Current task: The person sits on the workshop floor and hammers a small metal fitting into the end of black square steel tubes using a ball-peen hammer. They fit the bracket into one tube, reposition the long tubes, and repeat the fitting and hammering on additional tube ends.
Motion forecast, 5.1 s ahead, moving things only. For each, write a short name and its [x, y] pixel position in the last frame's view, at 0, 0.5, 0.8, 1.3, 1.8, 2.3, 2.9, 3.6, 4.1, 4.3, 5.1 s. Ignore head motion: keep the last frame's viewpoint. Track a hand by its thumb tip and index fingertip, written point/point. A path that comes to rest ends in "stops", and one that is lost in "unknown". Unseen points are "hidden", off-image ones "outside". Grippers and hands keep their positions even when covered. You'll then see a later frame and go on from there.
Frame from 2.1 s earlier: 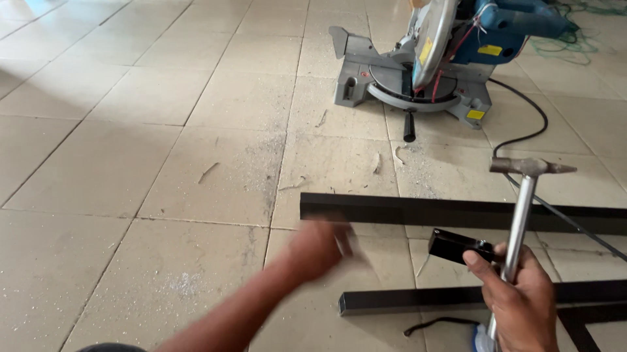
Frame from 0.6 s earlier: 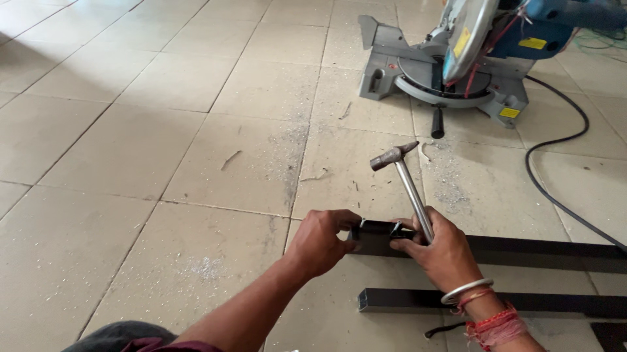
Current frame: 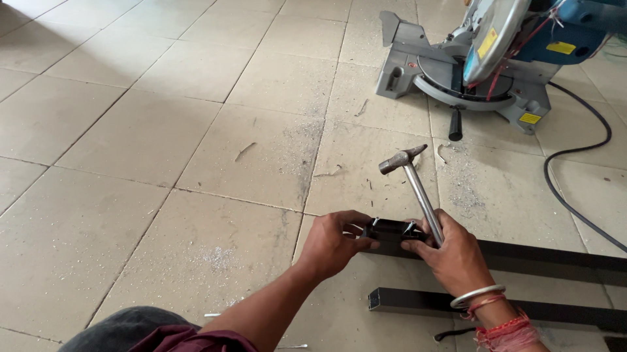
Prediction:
left hand: [375, 246]/[369, 224] [373, 245]/[367, 224] [371, 246]/[366, 225] [372, 250]/[368, 222] [374, 246]/[370, 224] [381, 246]/[373, 227] [380, 245]/[373, 227] [356, 241]/[366, 220] [359, 238]/[371, 229] [358, 242]/[366, 232] [384, 246]/[371, 230]

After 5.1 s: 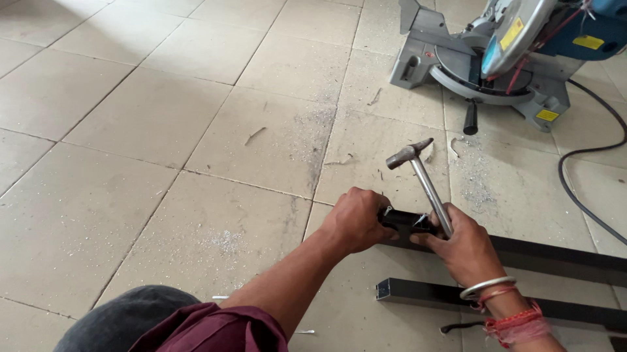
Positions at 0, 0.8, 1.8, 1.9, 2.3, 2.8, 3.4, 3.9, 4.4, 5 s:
steel-handled hammer: [429, 190] [476, 187] [429, 192] [429, 194] [429, 194] [507, 210] [490, 249] [489, 246] [460, 223] [446, 187]
left hand: [392, 237]/[379, 221] [390, 233]/[378, 220] [389, 235]/[382, 218] [389, 236]/[381, 219] [389, 236]/[381, 220] [395, 236]/[385, 219] stops
right hand: [411, 239]/[439, 230] [461, 219]/[459, 220] [414, 241]/[436, 224] [415, 241]/[437, 225] [414, 240]/[435, 224] [509, 255]/[508, 243] [505, 297]/[510, 259] [502, 293]/[504, 249] [466, 268]/[480, 226] [422, 236]/[448, 219]

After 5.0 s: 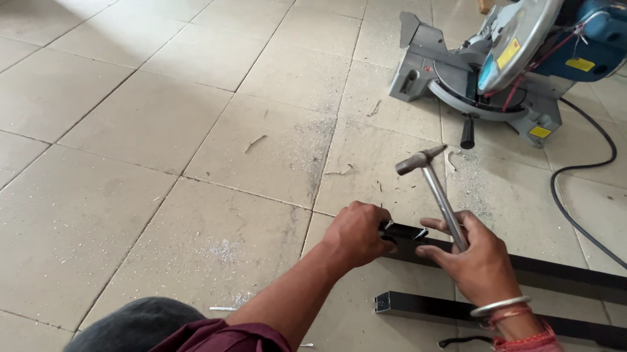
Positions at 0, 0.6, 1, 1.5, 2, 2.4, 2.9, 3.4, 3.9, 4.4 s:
steel-handled hammer: [442, 200] [428, 201] [427, 205] [576, 220] [457, 301] [390, 329] [498, 275] [427, 298] [362, 319] [362, 319]
small black fitting with screws: [405, 232] [407, 232] [409, 230] [506, 272] [428, 350] hidden hidden hidden hidden hidden
long black metal tube: [519, 271] [519, 271] [519, 271] [519, 271] [519, 271] [519, 271] [558, 274] [603, 279] [577, 275] [553, 258]
left hand: [391, 250]/[385, 229] [345, 227]/[353, 214] [339, 234]/[349, 228] [388, 238]/[393, 214] [382, 280]/[369, 234] [344, 244]/[350, 218] [385, 245]/[383, 226] [391, 247]/[384, 236] [388, 246]/[378, 233] [385, 235]/[370, 226]
right hand: [417, 248]/[443, 231] [416, 244]/[437, 230] [417, 242]/[436, 230] [550, 276]/[568, 266] [460, 339]/[456, 319] [405, 347]/[405, 333] [462, 322]/[486, 295] outside [439, 345]/[434, 334] [444, 274]/[438, 225]

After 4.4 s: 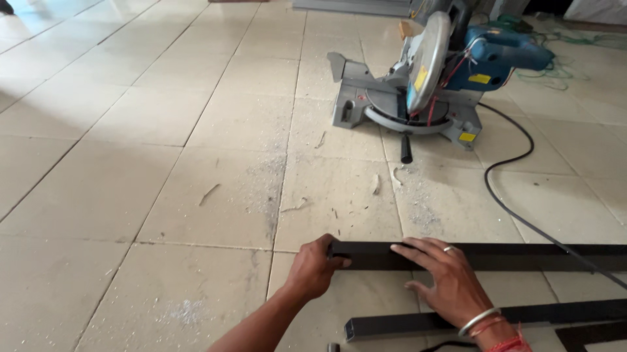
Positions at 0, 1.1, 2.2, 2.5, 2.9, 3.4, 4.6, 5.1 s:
long black metal tube: [480, 256] [482, 255] [488, 251] [499, 251] [478, 252] stops
long black metal tube: [505, 316] [505, 316] [505, 316] [505, 316] [476, 319] [518, 291] [498, 276] [473, 274]
left hand: [348, 260]/[333, 254] [342, 236]/[331, 239] [349, 244]/[323, 242] [368, 314]/[334, 284] [359, 332]/[345, 313] [356, 266]/[348, 286] [314, 274]/[311, 283] [341, 245]/[335, 264]
right hand: [408, 287]/[392, 241] [436, 274]/[389, 232] [426, 255]/[413, 229] [433, 254]/[420, 230] [427, 261]/[413, 248] [416, 322]/[396, 252] [417, 281]/[414, 243] [345, 310]/[364, 251]

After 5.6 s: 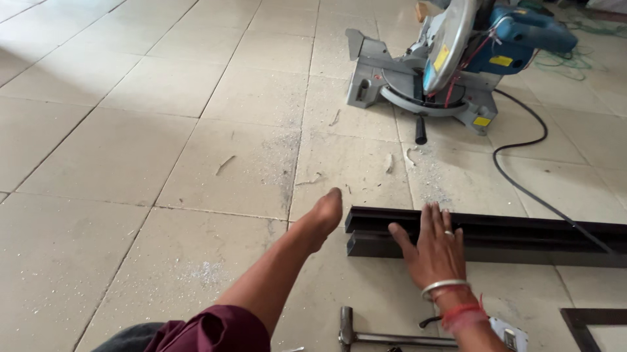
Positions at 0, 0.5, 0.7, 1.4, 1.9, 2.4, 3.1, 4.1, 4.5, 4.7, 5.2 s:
small black fitting with screws: [395, 350] [395, 350] [395, 350] outside [406, 266] [376, 231] [383, 234] stops
left hand: [337, 191]/[332, 206] [332, 187]/[344, 202] [373, 196]/[366, 198] [404, 243]/[395, 255] [344, 241]/[339, 232] [348, 256]/[347, 230] [370, 253]/[360, 227] [376, 255]/[365, 233] [376, 256]/[364, 232] [376, 255]/[364, 232] [378, 252]/[369, 229]
right hand: [389, 225]/[427, 202] [351, 228]/[349, 203] [417, 268]/[394, 250] outside/[369, 347] [400, 290]/[401, 263] [375, 247]/[373, 216] [389, 248]/[393, 223] [394, 250]/[399, 226] stops

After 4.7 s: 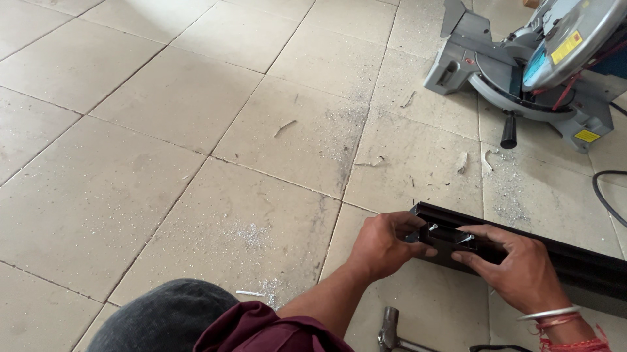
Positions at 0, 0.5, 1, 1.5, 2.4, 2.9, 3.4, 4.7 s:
steel-handled hammer: [411, 346] [411, 346] [411, 346] [411, 346] [411, 346] [411, 346] [431, 350] [546, 271]
small black fitting with screws: [448, 237] [448, 236] [447, 235] [449, 237] [446, 235] [438, 232] [434, 229] [434, 227]
right hand: [451, 255]/[462, 230] [452, 256]/[462, 230] [456, 260]/[471, 235] [457, 259]/[473, 237] [456, 257]/[471, 235] [459, 327]/[462, 298] outside/[435, 348] [525, 288]/[540, 250]

